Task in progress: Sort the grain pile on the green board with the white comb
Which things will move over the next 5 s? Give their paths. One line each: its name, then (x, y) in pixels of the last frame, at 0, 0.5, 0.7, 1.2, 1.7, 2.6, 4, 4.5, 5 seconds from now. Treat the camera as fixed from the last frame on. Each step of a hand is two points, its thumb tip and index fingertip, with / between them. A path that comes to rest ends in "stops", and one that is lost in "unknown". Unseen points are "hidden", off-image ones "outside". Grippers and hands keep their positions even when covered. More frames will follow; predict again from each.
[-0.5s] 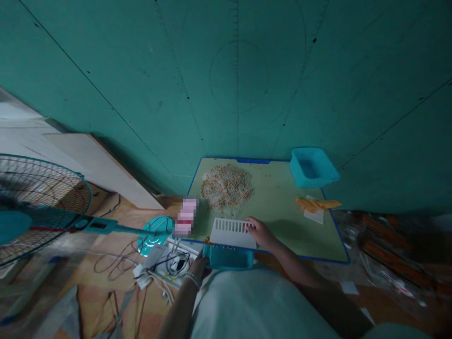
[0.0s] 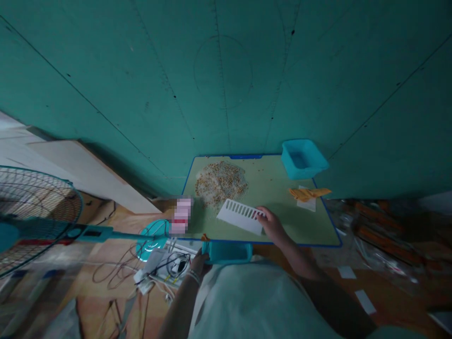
white slotted plastic comb: (242, 216) (247, 206) (243, 208) (238, 204) (236, 201) (233, 209) (226, 221) (225, 220) (237, 218)
right hand: (257, 217)/(252, 212) (261, 207)/(256, 202) (257, 207)/(251, 202) (251, 203)/(246, 198) (248, 200)/(243, 194) (246, 205)/(241, 200) (239, 215)/(232, 211) (238, 215)/(231, 211) (252, 213)/(246, 209)

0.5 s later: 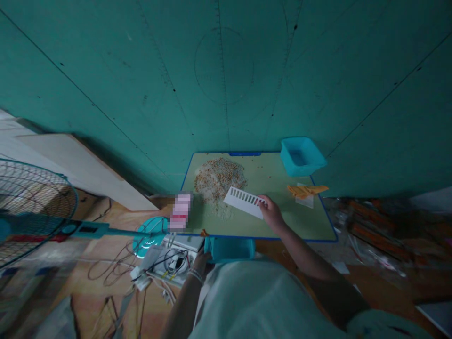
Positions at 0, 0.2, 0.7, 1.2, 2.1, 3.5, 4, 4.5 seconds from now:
white slotted plastic comb: (245, 202) (242, 204) (237, 200) (235, 198) (232, 205) (225, 216) (224, 216) (236, 214)
right hand: (260, 203)/(255, 198) (255, 203)/(250, 199) (250, 199)/(245, 194) (247, 196)/(241, 191) (245, 201)/(239, 196) (237, 211)/(230, 207) (236, 211)/(229, 207) (250, 209)/(245, 205)

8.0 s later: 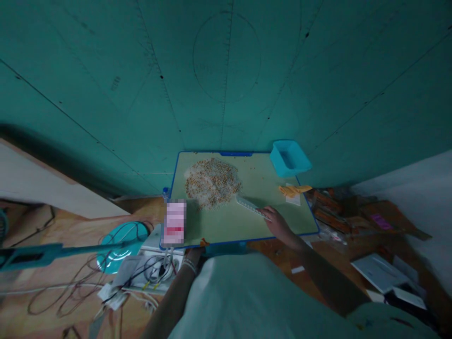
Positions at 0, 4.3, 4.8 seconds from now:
white slotted plastic comb: (251, 208) (257, 237) (248, 211)
right hand: (266, 218)/(255, 210) (271, 245)/(269, 241) (259, 216)/(256, 212)

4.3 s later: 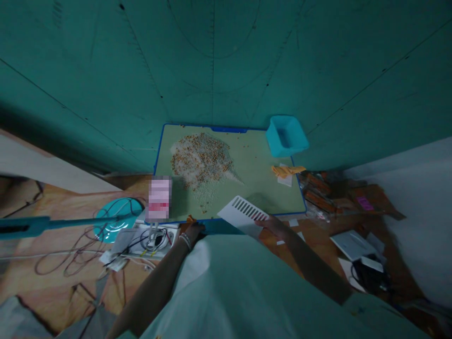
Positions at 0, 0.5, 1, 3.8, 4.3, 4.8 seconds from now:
white slotted plastic comb: (244, 216) (236, 191) (224, 191) (215, 202) (221, 198) (244, 181)
right hand: (256, 223)/(255, 220) (247, 196)/(244, 192) (235, 192)/(233, 189) (227, 207)/(225, 204) (230, 203)/(228, 201) (250, 187)/(249, 184)

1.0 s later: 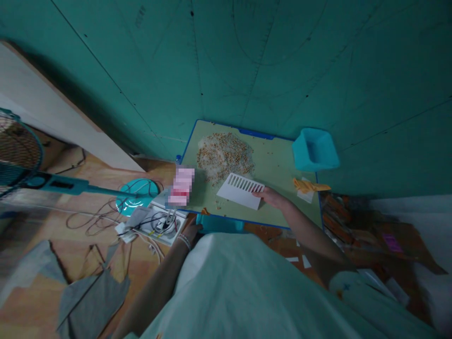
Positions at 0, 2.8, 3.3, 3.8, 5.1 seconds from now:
white slotted plastic comb: (241, 191) (231, 200) (236, 197) (262, 186) (241, 192)
right hand: (251, 195)/(249, 192) (243, 207)/(240, 204) (244, 204)/(243, 201) (268, 193)/(267, 190) (252, 198)/(249, 197)

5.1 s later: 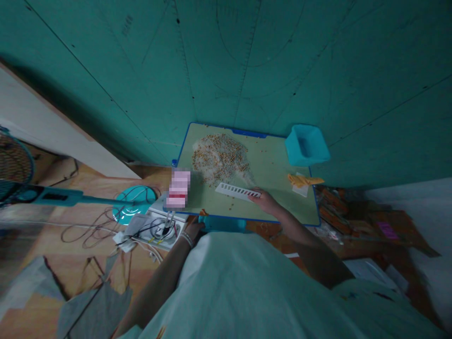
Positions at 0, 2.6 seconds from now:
white slotted plastic comb: (238, 191) (246, 183)

